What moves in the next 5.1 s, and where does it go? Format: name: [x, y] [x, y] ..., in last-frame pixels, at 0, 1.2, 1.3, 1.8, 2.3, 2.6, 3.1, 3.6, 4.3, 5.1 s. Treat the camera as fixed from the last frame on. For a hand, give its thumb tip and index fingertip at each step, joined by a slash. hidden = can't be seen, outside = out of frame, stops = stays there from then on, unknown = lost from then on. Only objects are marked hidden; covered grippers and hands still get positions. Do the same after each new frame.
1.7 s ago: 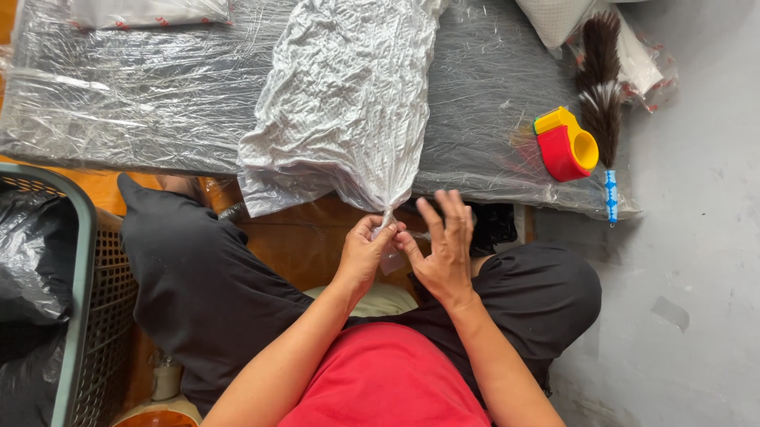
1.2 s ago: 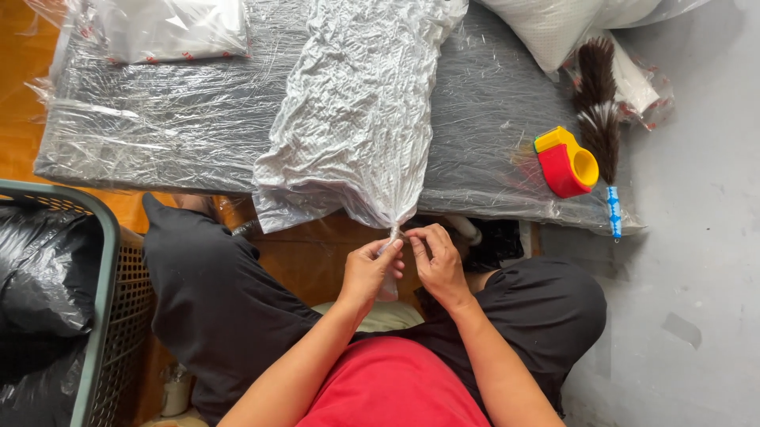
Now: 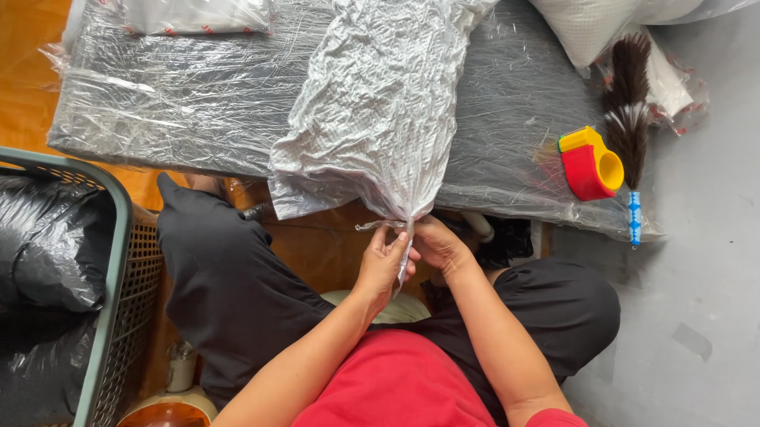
compressed white pillow in plastic bag: [378, 104] [385, 92] [385, 89] [384, 89] [384, 90] [388, 88] [397, 73] [431, 77] [476, 39] [447, 52]
left hand: [407, 233]/[399, 224] [396, 226]/[405, 224] [398, 223]/[402, 224] [402, 230]/[401, 236] [394, 231]/[387, 224] [390, 231]/[387, 224] [386, 220]/[385, 204] [381, 238]/[369, 214] [422, 115]/[437, 98] [429, 157]/[466, 158]
right hand: [393, 239]/[386, 233] [440, 233]/[438, 218] [437, 232]/[439, 217] [385, 226]/[381, 213] [395, 231]/[400, 213] [411, 240]/[410, 226] [408, 219]/[403, 216] [482, 183]/[476, 173] [526, 154]/[531, 153] [468, 176]/[477, 179]

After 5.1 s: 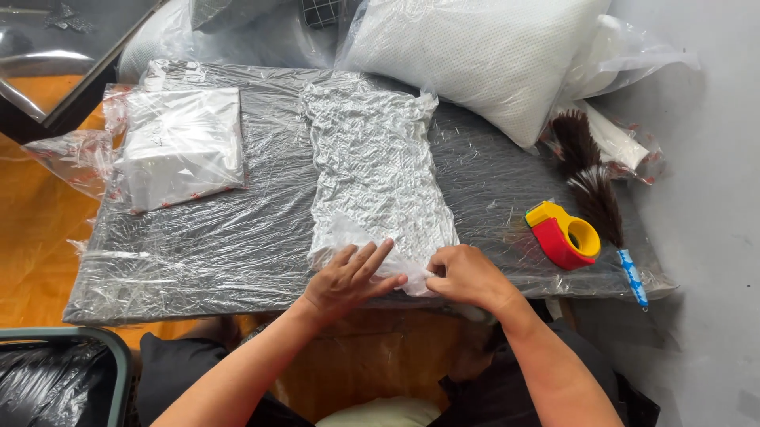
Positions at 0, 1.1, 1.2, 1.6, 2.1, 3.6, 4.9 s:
compressed white pillow in plastic bag: [378, 184] [379, 183] [379, 183] [378, 186] [381, 183] [380, 238] [377, 234]
left hand: [379, 274]/[408, 272] [376, 282]/[418, 263] [376, 283]/[412, 263] [379, 268]/[399, 251] [388, 265]/[392, 252] [385, 317]/[380, 294] [387, 323]/[398, 279]
right hand: [427, 280]/[438, 280] [422, 286]/[429, 287] [423, 288]/[426, 287] [413, 298]/[414, 258] [409, 269]/[413, 238] [416, 312]/[412, 298] [407, 308]/[407, 254]

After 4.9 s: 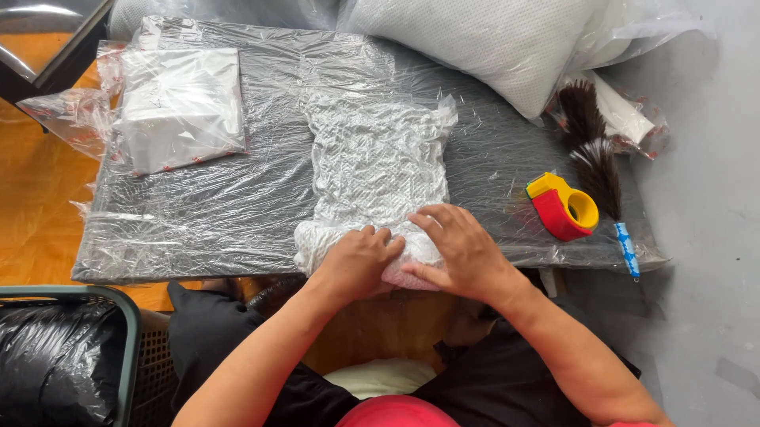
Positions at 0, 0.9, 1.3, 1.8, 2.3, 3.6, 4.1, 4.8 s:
compressed white pillow in plastic bag: [378, 199] [375, 192] [377, 188] [382, 195] [392, 212] [396, 182] [395, 181] [398, 233]
left hand: [385, 286]/[397, 245] [404, 252]/[394, 204] [388, 275]/[389, 193] [389, 259]/[379, 200] [397, 272]/[375, 222] [409, 226]/[399, 157] [392, 222]/[386, 157] [401, 284]/[398, 215]
right hand: [405, 270]/[407, 218] [408, 258]/[407, 205] [410, 255]/[406, 203] [419, 251]/[417, 196] [418, 263]/[422, 214] [422, 191]/[413, 196] [416, 228]/[419, 150] [429, 290]/[436, 212]

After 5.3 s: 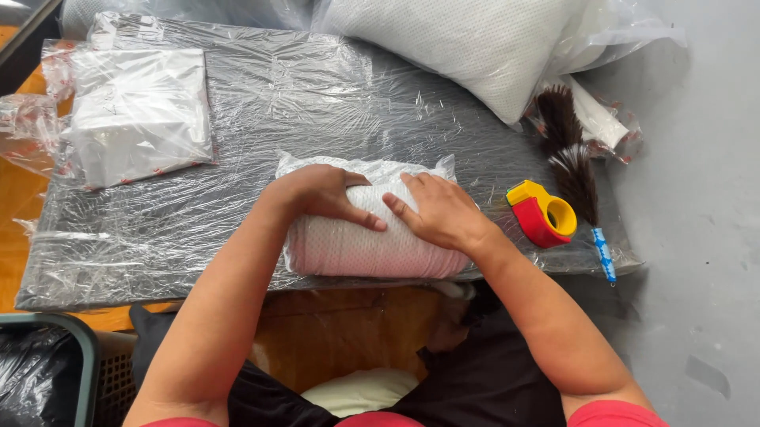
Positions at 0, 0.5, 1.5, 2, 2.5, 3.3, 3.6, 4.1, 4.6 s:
compressed white pillow in plastic bag: [376, 223] [378, 209] [378, 181] [377, 185] [376, 215] [385, 258] [382, 258] [383, 268] [396, 208]
left hand: [383, 227]/[369, 190] [394, 179]/[373, 156] [391, 125]/[353, 144] [387, 123]/[354, 146] [395, 189]/[349, 177] [389, 309]/[360, 211] [386, 312]/[355, 228] [381, 323]/[357, 240] [391, 262]/[380, 191]
right hand: [385, 197]/[404, 178] [390, 156]/[401, 176] [365, 123]/[389, 142] [361, 122]/[379, 141] [383, 172]/[396, 173] [385, 286]/[411, 185] [382, 285]/[400, 209] [407, 324]/[404, 217] [415, 252]/[415, 197]

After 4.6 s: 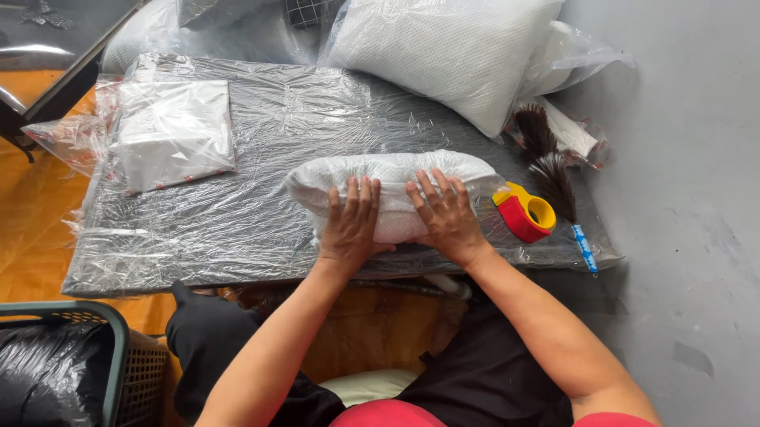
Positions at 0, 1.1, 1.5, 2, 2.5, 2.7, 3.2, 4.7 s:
compressed white pillow in plastic bag: [392, 199] [392, 201] [392, 204] [396, 208] [395, 205] [395, 204] [391, 208] [374, 221]
red and yellow tape dispenser: [525, 212] [525, 212] [525, 212] [525, 212] [528, 210] [526, 204] [558, 154] [414, 195]
left hand: [389, 250]/[377, 183] [397, 249]/[407, 197] [391, 249]/[412, 205] [393, 244]/[412, 213] [393, 237]/[411, 212] [391, 237]/[411, 211] [387, 230]/[407, 212] [385, 233]/[400, 212]
right hand: [411, 240]/[407, 185] [404, 232]/[409, 199] [403, 235]/[414, 204] [447, 238]/[460, 200] [514, 226]/[528, 222] [514, 218]/[530, 223] [574, 120]/[562, 131] [407, 156]/[416, 177]

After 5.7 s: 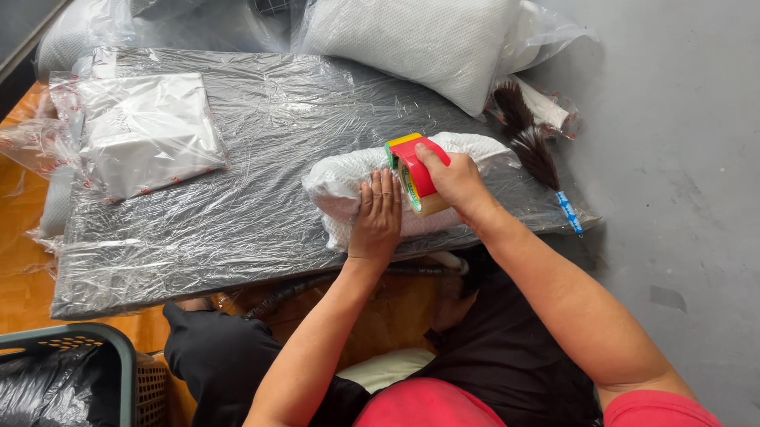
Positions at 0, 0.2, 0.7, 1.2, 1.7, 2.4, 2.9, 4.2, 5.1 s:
compressed white pillow in plastic bag: [401, 192] [402, 190] [397, 184] [396, 179] [397, 174] [406, 192] [416, 201] [407, 186] [408, 184]
red and yellow tape dispenser: [419, 173] [419, 173] [420, 190] [431, 246] [428, 278] [421, 297] [418, 300] [510, 168] [523, 159]
left hand: [393, 206]/[397, 178] [392, 203]/[396, 177] [397, 203]/[391, 173] [393, 217]/[385, 164] [401, 222]/[386, 159] [420, 264]/[400, 192] [424, 243]/[409, 211] [413, 237]/[396, 180] [413, 237]/[402, 177]
right hand: [408, 151]/[420, 180] [412, 155]/[420, 184] [418, 179]/[423, 204] [441, 239]/[435, 261] [439, 272]/[436, 292] [428, 287]/[427, 308] [419, 286]/[417, 307] [503, 188]/[519, 169] [393, 170]/[395, 147]

